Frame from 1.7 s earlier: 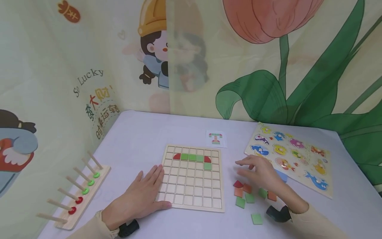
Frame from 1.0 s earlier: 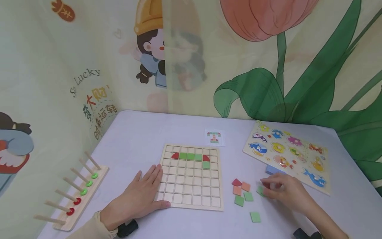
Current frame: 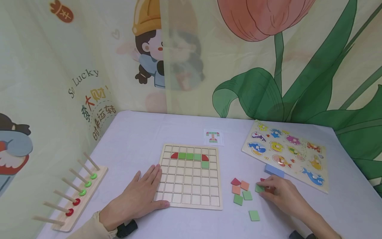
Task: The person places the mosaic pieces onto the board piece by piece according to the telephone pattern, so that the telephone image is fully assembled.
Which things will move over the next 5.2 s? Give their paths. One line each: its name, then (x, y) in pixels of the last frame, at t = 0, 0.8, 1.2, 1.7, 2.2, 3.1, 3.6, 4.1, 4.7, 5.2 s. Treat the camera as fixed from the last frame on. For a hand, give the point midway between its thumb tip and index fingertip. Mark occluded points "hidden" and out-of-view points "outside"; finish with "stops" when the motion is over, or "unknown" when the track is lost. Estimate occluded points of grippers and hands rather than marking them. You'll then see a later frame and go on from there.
green square tile: (259, 188) (235, 172) (208, 165) (183, 159) (174, 161) stops
right hand: (257, 191) (233, 173) (207, 166) (181, 161) (171, 162) (170, 164) (184, 161) (217, 170) (239, 184) (241, 187)

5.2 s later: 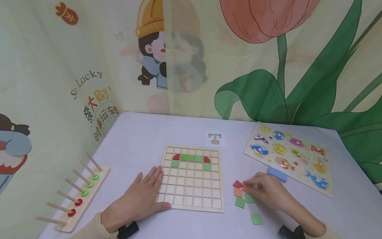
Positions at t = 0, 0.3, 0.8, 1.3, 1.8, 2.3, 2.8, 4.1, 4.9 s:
orange square tile: (247, 188) (246, 186) (246, 185) (244, 178) (214, 169) (196, 164) (191, 165) stops
right hand: (243, 189) (243, 188) (244, 188) (241, 179) (211, 171) (192, 166) (188, 167) (199, 163) (249, 187)

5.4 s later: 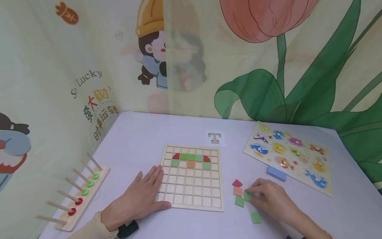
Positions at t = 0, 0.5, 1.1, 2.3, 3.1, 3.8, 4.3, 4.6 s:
orange square tile: (238, 191) (238, 191) (236, 189) (214, 175) (191, 171) stops
right hand: (246, 199) (240, 194) (233, 193) (210, 177) (188, 173) (188, 175) (189, 173) (196, 176)

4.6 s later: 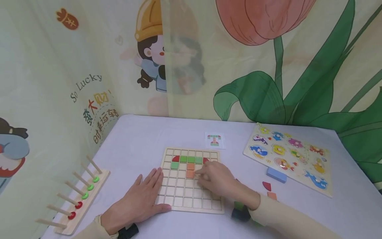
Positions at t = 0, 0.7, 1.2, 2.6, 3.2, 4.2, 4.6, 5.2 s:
orange square tile: (272, 196) (272, 196) (272, 195) (249, 190) (207, 175) (189, 182) stops
right hand: (196, 178) (242, 184) (269, 196) (247, 192) (205, 178) (187, 185) (186, 185) (191, 182)

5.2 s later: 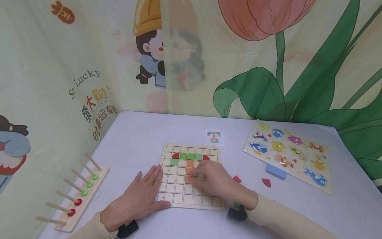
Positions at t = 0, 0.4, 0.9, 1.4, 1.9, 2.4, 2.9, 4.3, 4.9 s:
red quarter-circle tile: (237, 179) (237, 179) (237, 179) (235, 178) (235, 180) (230, 180) (228, 177) (180, 179) (180, 180)
right hand: (191, 179) (211, 176) (233, 178) (232, 182) (233, 181) (229, 182) (225, 181) (178, 181) (178, 182)

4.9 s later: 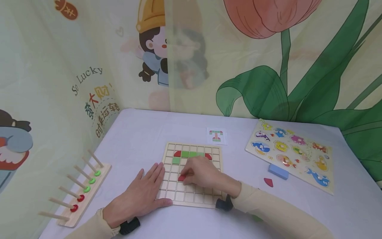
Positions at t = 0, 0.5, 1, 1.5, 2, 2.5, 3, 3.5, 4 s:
red quarter-circle tile: (269, 182) (269, 182) (268, 181) (268, 180) (263, 181) (263, 178) (260, 177) (255, 175) (218, 173)
right hand: (180, 180) (194, 176) (242, 172) (265, 182) (261, 182) (261, 183) (257, 180) (251, 177) (214, 176)

